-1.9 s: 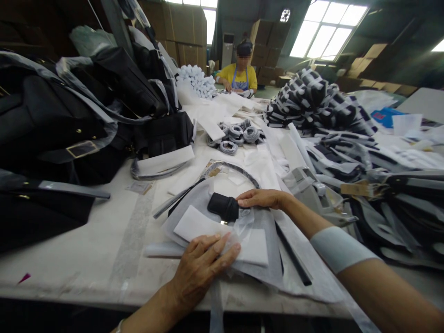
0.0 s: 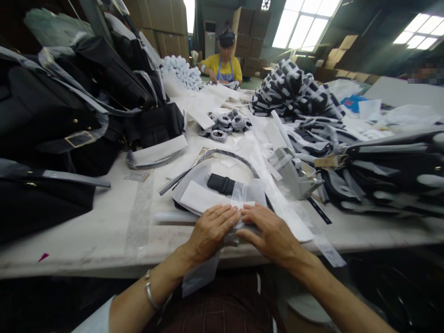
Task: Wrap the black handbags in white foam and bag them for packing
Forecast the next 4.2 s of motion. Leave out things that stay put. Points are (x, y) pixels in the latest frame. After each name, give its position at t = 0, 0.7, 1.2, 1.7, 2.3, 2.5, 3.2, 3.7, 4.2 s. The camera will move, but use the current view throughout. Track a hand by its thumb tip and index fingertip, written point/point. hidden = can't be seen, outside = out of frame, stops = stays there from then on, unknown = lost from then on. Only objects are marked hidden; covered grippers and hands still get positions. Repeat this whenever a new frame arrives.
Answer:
translucent wrapping strip: (239, 198) (237, 199) (226, 245) (225, 244) (206, 262) (211, 262) (232, 264) (224, 282) (241, 214)
left hand: (233, 226)/(242, 215) (229, 220)/(237, 213) (230, 220)/(238, 215) (228, 220)/(238, 214) (230, 220)/(237, 214) (228, 220)/(238, 213) (226, 218)/(238, 210) (227, 218)/(237, 211) (229, 221)/(236, 221)
right hand: (241, 233)/(241, 223) (238, 214)/(234, 217) (249, 248)/(249, 245) (241, 232)/(242, 241) (239, 218)/(232, 210) (236, 259)/(227, 256) (240, 253)/(233, 260) (236, 271)/(227, 275) (243, 212)/(240, 213)

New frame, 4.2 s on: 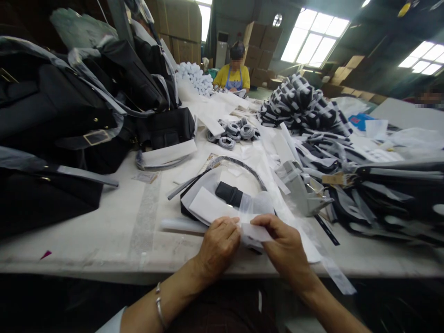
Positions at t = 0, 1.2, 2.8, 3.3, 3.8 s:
translucent wrapping strip: (254, 229) (247, 208) stops
left hand: (238, 233)/(244, 234) (249, 234)/(249, 225) (248, 234)/(254, 223) (250, 233)/(255, 223) (251, 240)/(251, 223)
right hand: (254, 227)/(251, 227) (246, 198)/(248, 202) unknown

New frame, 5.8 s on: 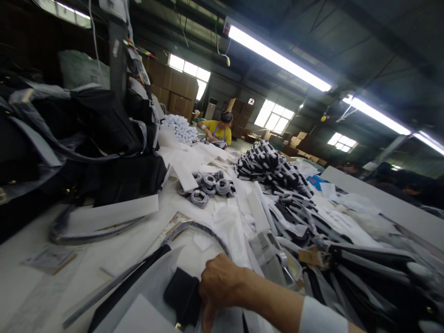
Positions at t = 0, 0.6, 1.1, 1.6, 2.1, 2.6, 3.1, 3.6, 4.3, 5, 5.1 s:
right hand: (209, 330)/(214, 305) (207, 332)/(206, 282) (210, 302)/(207, 283) (214, 285)/(216, 288) (214, 295)/(216, 298) (186, 311)/(188, 282) outside/(163, 305) outside/(149, 327) outside outside outside

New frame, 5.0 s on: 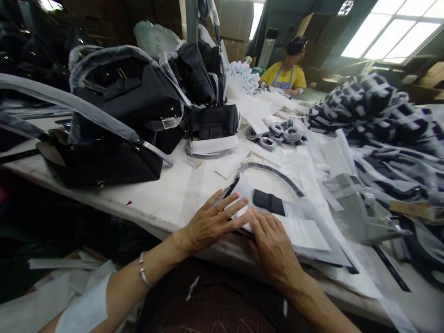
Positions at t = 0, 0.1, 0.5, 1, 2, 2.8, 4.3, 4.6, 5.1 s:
black handbag with white foam padding: (271, 220) (271, 220) (270, 219) (269, 217) (269, 217) (267, 218) (260, 208) (265, 206) (249, 182)
translucent wrapping strip: (293, 220) (293, 220) (293, 220) (293, 220) (293, 220) (293, 220) (291, 218) (291, 215) (256, 181)
left hand: (233, 221)/(245, 216) (234, 222)/(244, 218) (232, 218)/(241, 212) (231, 222)/(244, 216) (227, 216)/(241, 208) (227, 220)/(239, 212) (231, 208)/(246, 199) (223, 209)/(239, 202) (213, 196)/(220, 179)
right hand: (251, 233)/(247, 213) (251, 231)/(246, 212) (249, 228)/(245, 210) (250, 227)/(248, 209) (271, 237)/(285, 211) (247, 229)/(253, 204) (248, 207)/(243, 201) (248, 226)/(246, 210) (327, 229)/(326, 224)

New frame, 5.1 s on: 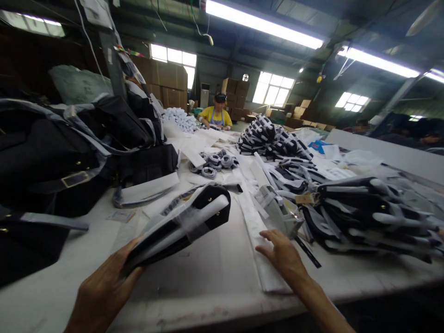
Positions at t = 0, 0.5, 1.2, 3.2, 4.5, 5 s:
black handbag with white foam padding: (179, 225) (173, 221) (169, 219) (175, 220) (189, 231) (201, 242)
translucent wrapping strip: (190, 220) (183, 215) (178, 214) (180, 214) (203, 231) (217, 237)
translucent wrapping strip: hidden (261, 229) (282, 265) outside hidden (198, 197)
left hand: (137, 259)/(139, 236) (135, 256)/(132, 237) (130, 257)/(126, 239) (133, 260)/(130, 238) (142, 258)/(150, 238) (169, 265)/(182, 251)
right hand: (262, 242)/(260, 237) (262, 230)/(261, 234) outside/(262, 282) outside unknown

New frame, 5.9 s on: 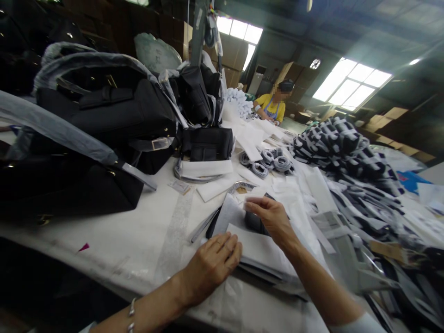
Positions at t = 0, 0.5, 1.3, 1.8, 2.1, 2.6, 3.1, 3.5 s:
black handbag with white foam padding: (253, 244) (262, 252) (262, 251) (262, 253) (263, 253) (264, 255) (262, 251) (263, 249)
translucent wrapping strip: (239, 207) (238, 256) (241, 244) (239, 243) (240, 233) (240, 232) (241, 228) (242, 234)
left hand: (233, 259)/(242, 247) (227, 259)/(238, 247) (229, 257)/(239, 249) (226, 256)/(237, 252) (224, 255)/(237, 250) (231, 265)/(236, 248) (227, 254)/(237, 250) (228, 253)/(236, 253)
right hand: (246, 203)/(246, 199) (245, 256)/(231, 243) (253, 260)/(241, 246) (241, 251)/(245, 255) (242, 259)/(239, 258) (237, 257)/(227, 253) (234, 254)/(237, 255) (242, 299)/(243, 291)

